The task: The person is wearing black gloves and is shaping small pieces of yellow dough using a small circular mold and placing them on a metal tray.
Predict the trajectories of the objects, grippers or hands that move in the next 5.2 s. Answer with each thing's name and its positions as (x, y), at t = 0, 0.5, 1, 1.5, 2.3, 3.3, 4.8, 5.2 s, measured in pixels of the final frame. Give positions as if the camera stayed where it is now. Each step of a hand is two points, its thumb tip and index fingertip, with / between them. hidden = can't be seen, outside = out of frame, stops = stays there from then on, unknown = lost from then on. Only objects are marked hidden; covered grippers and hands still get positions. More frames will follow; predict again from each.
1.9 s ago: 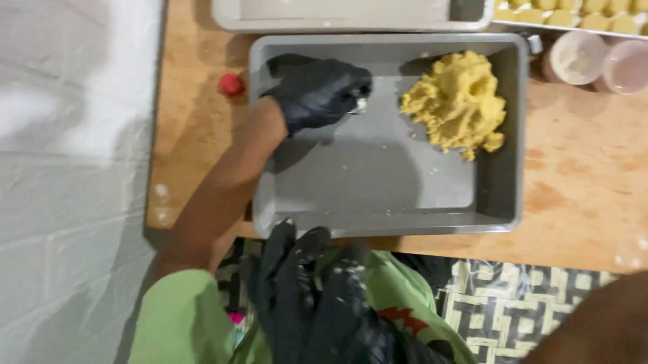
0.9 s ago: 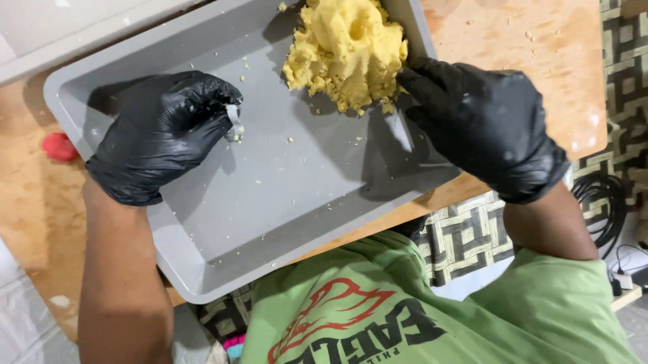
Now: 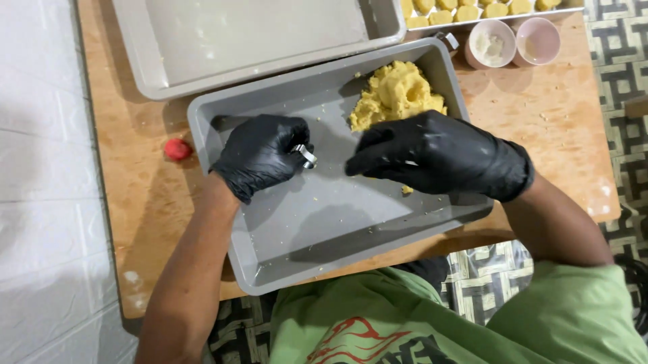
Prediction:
small metal mold: (306, 156) (308, 149) (314, 155) (317, 164) (324, 160) hidden (318, 158) (319, 159)
small piece of yellow dough: hidden (331, 169) (331, 167) (330, 162) (328, 155) hidden (317, 162) (324, 174)
left hand: (303, 154)/(299, 151) (303, 158)/(294, 156) (309, 152)/(310, 162) (310, 160)/(317, 151) (319, 176)/(317, 148) (326, 188)/(338, 158) (315, 172)/(326, 155) (315, 160)/(319, 157)
right hand: (370, 171)/(349, 168) (337, 166)/(323, 167) (333, 173)/(322, 155) (329, 166)/(309, 156) (328, 158)/(316, 148) (343, 176)/(321, 180) (335, 164)/(318, 163) (328, 175)/(319, 166)

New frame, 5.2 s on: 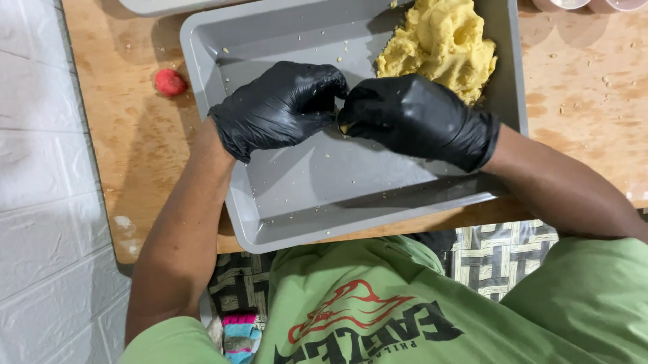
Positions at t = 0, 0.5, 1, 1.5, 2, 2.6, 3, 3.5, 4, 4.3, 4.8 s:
small metal mold: (339, 109) (343, 120) stops
left hand: (334, 111)/(339, 107) (336, 117)/(325, 107) (340, 140)/(340, 99) (343, 131)/(341, 98) (347, 125)/(347, 99) (344, 127)/(350, 100) (344, 131)/(345, 106) (343, 137)/(344, 108) (337, 127)/(336, 112) (338, 125)/(337, 114) (338, 128)/(341, 111)
right hand: (347, 130)/(339, 118) (352, 119)/(340, 99) (351, 115)/(354, 97) (351, 118)/(344, 112) (360, 115)/(356, 108) (361, 116)/(350, 108) (379, 149)/(364, 115) (373, 146)/(362, 120) (385, 131)/(347, 116) (383, 141)/(342, 132) (373, 150)/(366, 141)

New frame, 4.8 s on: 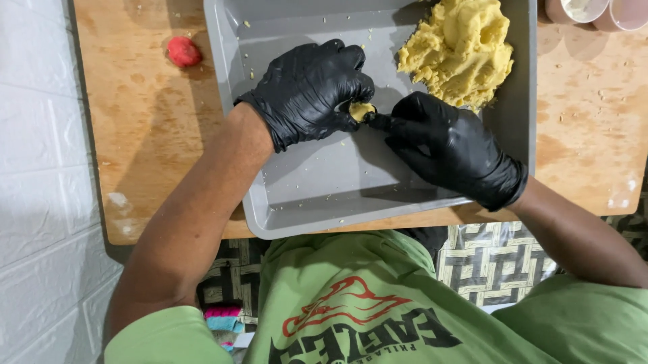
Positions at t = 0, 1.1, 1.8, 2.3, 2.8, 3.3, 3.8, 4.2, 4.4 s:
left hand: (353, 118)/(358, 101) (352, 112)/(352, 87) (358, 115)/(351, 88) (363, 115)/(348, 95) (348, 111)/(340, 89) (349, 110)/(340, 94) (348, 111)/(344, 88) (345, 105)/(349, 79) (356, 112)/(351, 89)
right hand: (391, 142)/(385, 132) (384, 133)/(369, 110) (421, 127)/(410, 94) (449, 150)/(437, 139) (360, 106)/(360, 108) (384, 120)/(367, 107) (370, 133)/(362, 105) (372, 131)/(364, 96) (461, 91)/(452, 65)

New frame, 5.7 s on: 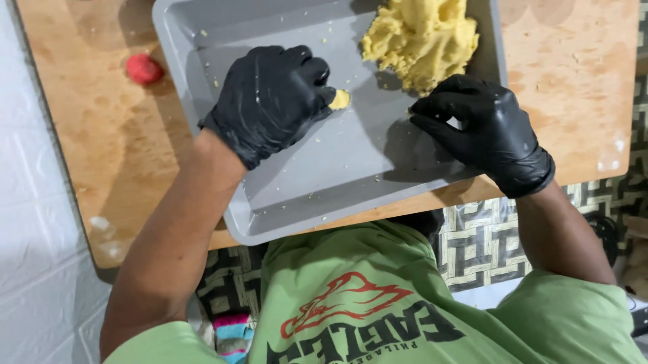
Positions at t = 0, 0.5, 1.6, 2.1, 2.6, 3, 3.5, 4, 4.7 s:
left hand: (336, 92)/(311, 93) (326, 101)/(320, 83) (332, 99)/(321, 92) (346, 100)/(319, 95) (333, 89)/(318, 93) (330, 94)/(315, 92) (323, 92)/(316, 84) (332, 101)/(320, 83) (339, 105)/(313, 89)
right hand: (416, 114)/(419, 108) (361, 104)/(337, 93) (352, 99)/(347, 89) (364, 92)/(356, 76) (358, 102)/(338, 80) (358, 102)/(349, 83) (366, 111)/(331, 95) (365, 106)/(333, 87) (472, 69)/(473, 48)

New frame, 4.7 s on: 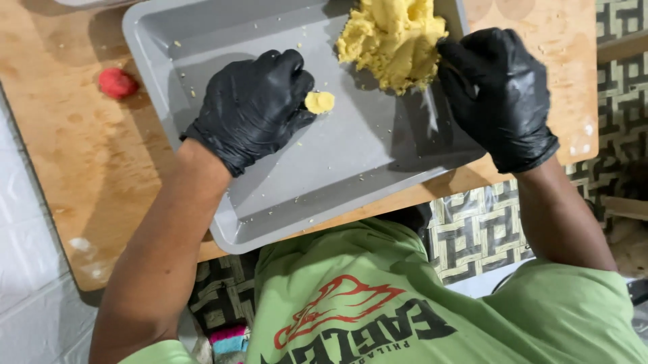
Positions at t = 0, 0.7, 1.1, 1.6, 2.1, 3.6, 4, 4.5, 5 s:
small metal mold: (319, 103) (324, 107) (319, 111) (315, 112) (316, 109) (316, 112) (317, 116) stops
small piece of yellow dough: (319, 101) (325, 107) (318, 110) (313, 112) (317, 106) (316, 111) (316, 116) stops
left hand: (318, 108)/(291, 93) (311, 107)/(323, 87) (311, 113)/(315, 95) (303, 117)/(311, 108) (294, 115)/(311, 106) (308, 124)/(296, 54) (307, 123)/(294, 52) (311, 125)/(316, 93) (318, 115)/(306, 95)
right hand: (443, 65)/(442, 45) (419, 93)/(422, 82) (364, 130)/(364, 120) (326, 116)/(316, 113) (337, 119)/(319, 109) (319, 132)/(301, 90) (313, 131)/(293, 92) (352, 129)/(331, 97) (351, 127)/(332, 105)

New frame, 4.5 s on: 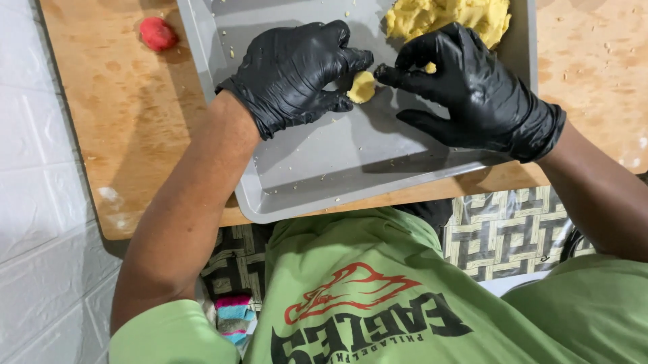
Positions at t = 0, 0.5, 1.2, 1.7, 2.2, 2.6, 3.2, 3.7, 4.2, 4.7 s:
left hand: (349, 100)/(359, 65) (359, 89)/(350, 65) (347, 86)/(359, 62) (349, 85)/(349, 65) (353, 99)/(332, 53) (354, 100)/(330, 52) (358, 97)/(331, 49) (315, 50)/(340, 34) (329, 48)/(336, 30) (327, 50)/(335, 30)
right hand: (394, 107)/(378, 69) (393, 106)/(378, 78) (382, 108)/(379, 60) (382, 124)/(380, 103) (368, 68)/(387, 52) (372, 59)/(375, 38) (386, 125)/(369, 58) (383, 142)/(354, 86) (375, 144)/(345, 89) (372, 134)/(347, 61)

